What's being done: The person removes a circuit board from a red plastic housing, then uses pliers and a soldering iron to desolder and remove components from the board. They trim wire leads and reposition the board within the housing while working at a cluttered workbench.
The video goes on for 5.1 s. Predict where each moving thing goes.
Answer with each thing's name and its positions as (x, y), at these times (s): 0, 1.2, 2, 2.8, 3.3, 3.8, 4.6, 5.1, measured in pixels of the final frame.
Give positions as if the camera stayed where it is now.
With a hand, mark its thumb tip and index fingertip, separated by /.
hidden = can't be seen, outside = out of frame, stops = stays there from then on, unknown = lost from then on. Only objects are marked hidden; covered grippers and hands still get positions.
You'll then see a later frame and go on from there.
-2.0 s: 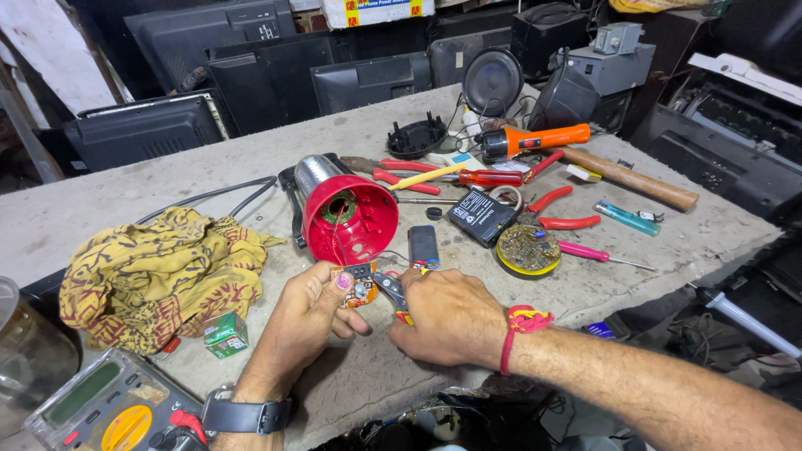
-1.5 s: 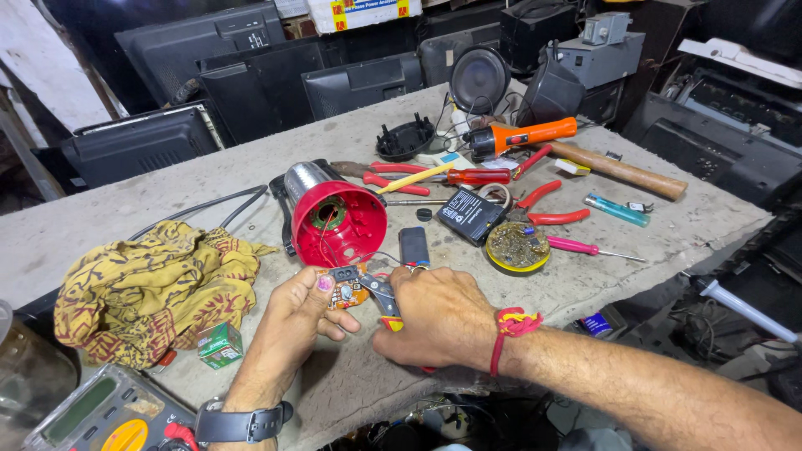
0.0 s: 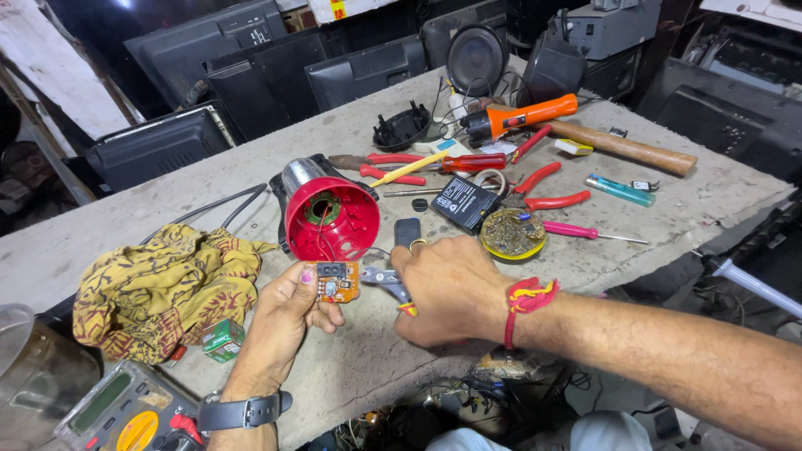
small circuit board: (336, 281) (353, 286) (354, 275) (356, 274) (362, 273) (351, 279) (347, 280) (357, 276)
red and yellow wire cutters: (399, 291) (378, 272) (459, 297) (588, 188) (570, 197) stops
left hand: (310, 269)/(339, 276) (338, 263)/(357, 271) (332, 259)/(349, 271) (332, 260)/(349, 264) (338, 259)/(356, 263) (347, 293)/(334, 243) (335, 290)/(330, 238) (339, 281)/(329, 250)
right hand: (409, 311)/(417, 269) (423, 274)/(405, 250) (463, 312)/(479, 256) (572, 191)/(624, 168) (566, 170)/(592, 157) (380, 308)/(386, 284) (375, 285)/(375, 262) (390, 293)/(398, 281)

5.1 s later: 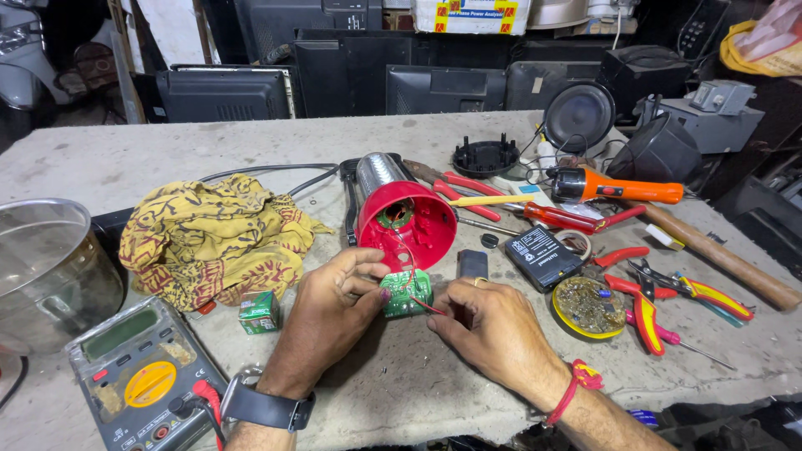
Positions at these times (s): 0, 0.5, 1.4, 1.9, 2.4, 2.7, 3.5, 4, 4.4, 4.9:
small circuit board: (406, 294) (405, 305) (403, 290) (405, 292) (407, 293) (406, 292) (405, 286) (404, 286) (399, 284) (395, 282)
left hand: (387, 292)/(385, 257) (387, 311)/(395, 288) (380, 300)/(389, 268) (380, 295)/(403, 268) (382, 295)/(406, 267) (381, 293)/(404, 269) (379, 286)/(392, 267) (376, 276)/(380, 268) (375, 278)/(387, 261) (375, 282)/(367, 249)
right hand: (434, 324)/(446, 314) (431, 334)/(438, 320) (515, 271)/(506, 262) (465, 300)/(459, 286) (464, 297)/(460, 283) (459, 300)/(458, 282) (433, 288)/(421, 275) (423, 300)/(409, 279) (412, 314)/(413, 300) (422, 298)/(418, 285)

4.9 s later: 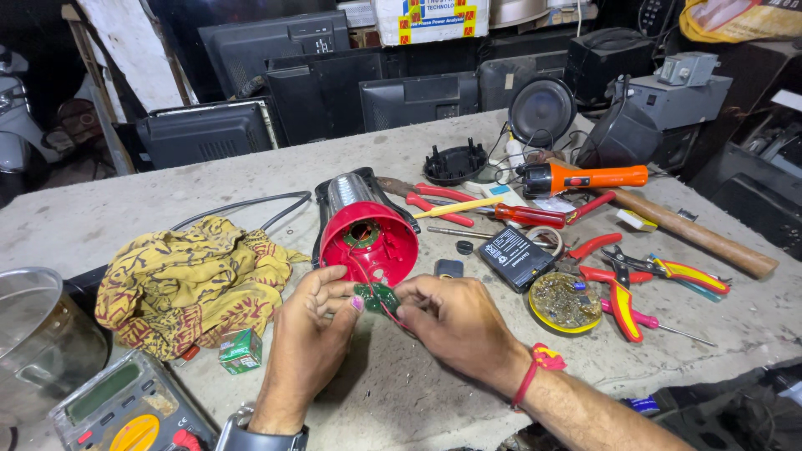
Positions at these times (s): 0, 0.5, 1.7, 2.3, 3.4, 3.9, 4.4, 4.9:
small circuit board: (376, 299) (391, 296) (396, 293) (401, 292) (407, 289) (405, 297) (383, 293) (382, 275)
light blue soldering iron: (797, 394) (797, 394) (797, 394) (797, 394) outside (799, 375) (715, 349) (593, 310)
left hand: (357, 302)/(347, 270) (388, 342)/(404, 312) (411, 320)/(392, 319) (406, 313)/(393, 317) (415, 311)/(406, 311) (411, 312)/(397, 293) (399, 300)/(387, 274) (368, 281)/(375, 271)
right hand: (402, 312)/(398, 300) (416, 310)/(412, 288) (423, 301)/(416, 277) (427, 309)/(411, 270) outside outside/(794, 336) outside (570, 338)/(591, 312)

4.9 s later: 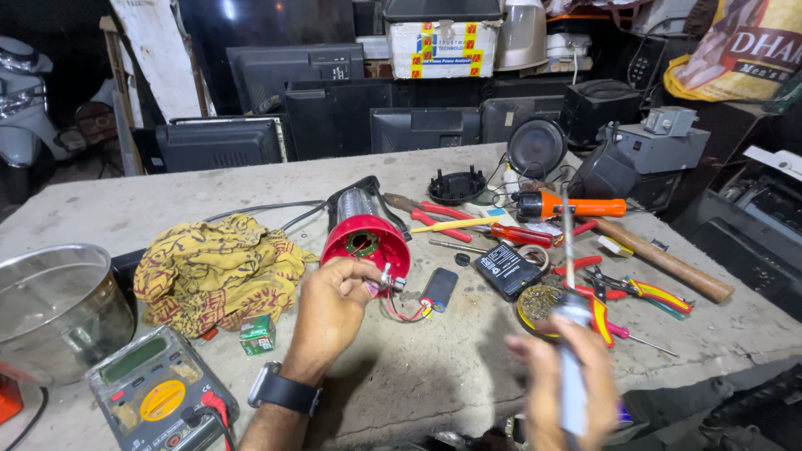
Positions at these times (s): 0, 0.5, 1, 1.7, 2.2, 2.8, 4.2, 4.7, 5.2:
small circuit board: (386, 283) (387, 302) (387, 313) (398, 303) (396, 299) (404, 315) (408, 313) (417, 317) (416, 319)
light blue soldering iron: (571, 319) (434, 270) (416, 276) (422, 274) (458, 241) (446, 246) (452, 249) (587, 312) (514, 372)
left hand: (373, 287)/(380, 278) (378, 326)/(375, 288) (371, 318)/(375, 318) (387, 322)/(387, 313) (393, 275)/(402, 280) (393, 282)/(401, 296) (395, 290)/(414, 291) (406, 293)/(425, 296) (404, 284)/(422, 297)
right hand: (553, 350)/(572, 327) (407, 320)/(424, 275) (395, 329)/(404, 284) (401, 319)/(414, 281) (420, 285)/(456, 233) (422, 296)/(443, 245) (427, 295)/(451, 247) (593, 324)/(596, 290) (518, 379)/(528, 354)

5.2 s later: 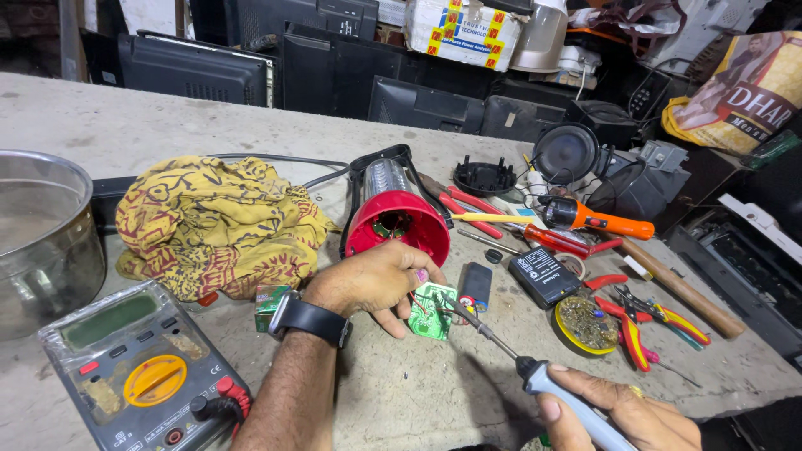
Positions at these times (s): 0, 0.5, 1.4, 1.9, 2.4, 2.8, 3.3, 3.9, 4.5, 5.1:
light blue soldering iron: (545, 383) (593, 332) (594, 289) (572, 249) (562, 232) (564, 237) (573, 247) (588, 265) stops
left hand: (427, 272)/(439, 287) (435, 284)/(446, 295) (438, 285)/(454, 294) (434, 287)/(447, 295) (439, 285)/(444, 295) (438, 282)/(445, 295) (443, 288)/(440, 296) (438, 283)/(442, 296) (433, 286)/(444, 296) (435, 291)/(449, 298)
right hand: (547, 392)/(561, 367) (600, 358)/(599, 326) (594, 317)/(577, 293) (581, 274)/(559, 249) (564, 255)/(544, 233) (572, 258)/(552, 238) (585, 268)/(556, 242) (603, 286)/(582, 264) (596, 285)/(574, 261) (593, 287)/(573, 261)

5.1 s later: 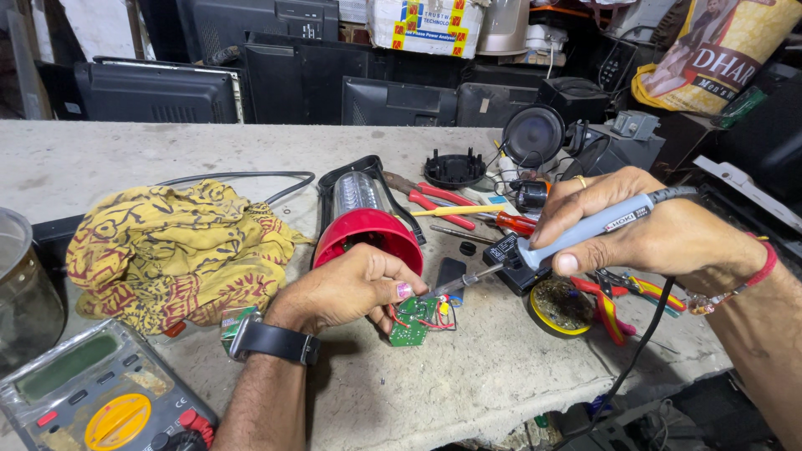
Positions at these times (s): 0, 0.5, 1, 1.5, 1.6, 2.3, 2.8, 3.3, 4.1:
small circuit board: (412, 321) (412, 323) (410, 324) (412, 324) (411, 325) (403, 315) (403, 315) (401, 311) (398, 305)
light blue soldering iron: (546, 252) (551, 255) (565, 257) (553, 261) (552, 262) (626, 269) (719, 402) (674, 397) (587, 368)
left hand: (410, 290)/(425, 295) (424, 293)/(428, 306) (422, 291)/(425, 306) (421, 291)/(421, 306) (421, 291)/(420, 305) (390, 261)/(385, 267) (399, 271)/(402, 267) (427, 326)/(425, 290) (387, 307)/(382, 298)
right hand: (557, 269)/(535, 245) (564, 275)/(543, 251) (582, 281)/(562, 256) (569, 281)/(547, 257) (569, 280)/(548, 257) (645, 294)/(625, 263) (700, 405)/(696, 378) (656, 401)/(657, 379) (595, 391)/(599, 364)

